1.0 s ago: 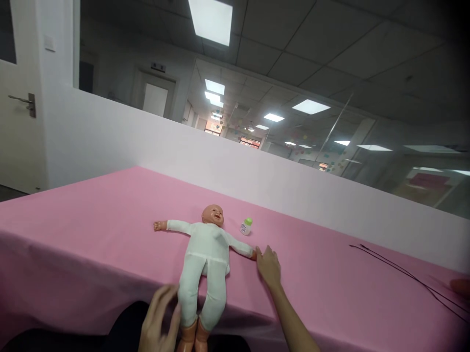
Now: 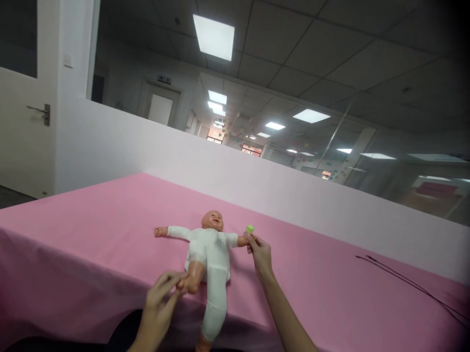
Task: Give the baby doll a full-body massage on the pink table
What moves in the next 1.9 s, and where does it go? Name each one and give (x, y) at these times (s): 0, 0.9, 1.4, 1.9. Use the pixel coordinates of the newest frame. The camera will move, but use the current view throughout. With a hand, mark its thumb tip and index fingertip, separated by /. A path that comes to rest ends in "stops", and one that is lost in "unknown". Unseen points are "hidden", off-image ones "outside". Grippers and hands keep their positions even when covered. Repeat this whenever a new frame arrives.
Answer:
right hand: (246, 235)/(244, 241) (253, 236)/(252, 242) (237, 231)/(237, 238) (247, 233)/(247, 239)

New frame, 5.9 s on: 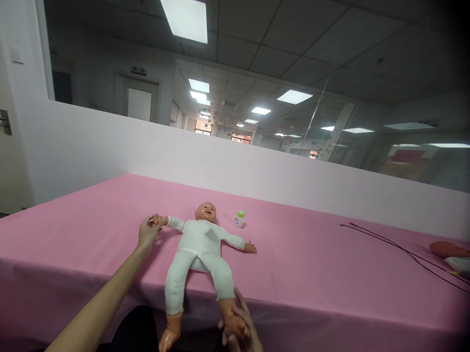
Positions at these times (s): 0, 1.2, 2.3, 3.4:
left hand: (167, 219)/(162, 221) (195, 231)/(192, 229) (177, 217)/(177, 221) (182, 220)/(181, 222)
right hand: (232, 322)/(231, 298) (211, 250)/(211, 241) (224, 279)/(221, 264) (223, 338)/(220, 310)

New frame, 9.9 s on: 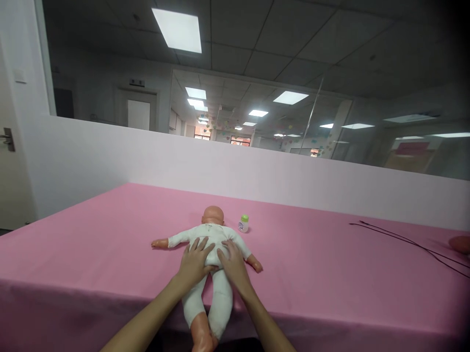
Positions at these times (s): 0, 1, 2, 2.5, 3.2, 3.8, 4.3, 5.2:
baby doll in white bodysuit: (211, 255) (211, 259) (211, 265) (211, 267) (209, 268) (211, 273) (209, 277) (213, 257)
left hand: (214, 265)/(215, 244) (213, 281)/(216, 258) (209, 244)/(207, 232) unknown
right hand: (219, 248)/(220, 239) (214, 236)/(211, 227) (215, 241)/(210, 239) (226, 245)/(223, 239) (252, 266)/(253, 261) (238, 253)/(237, 245) unknown

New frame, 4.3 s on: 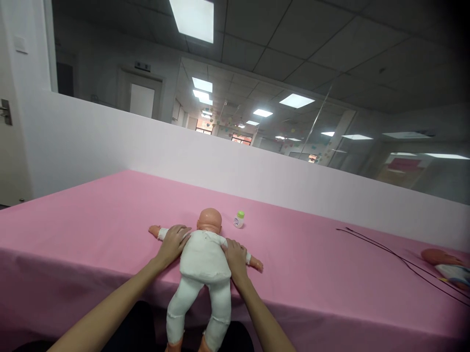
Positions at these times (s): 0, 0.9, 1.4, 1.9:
baby doll in white bodysuit: (204, 265) (210, 248) (209, 243) (206, 245)
left hand: (188, 233)/(191, 234) (206, 247)/(204, 233) (209, 238)/(201, 236) (200, 223)/(201, 224)

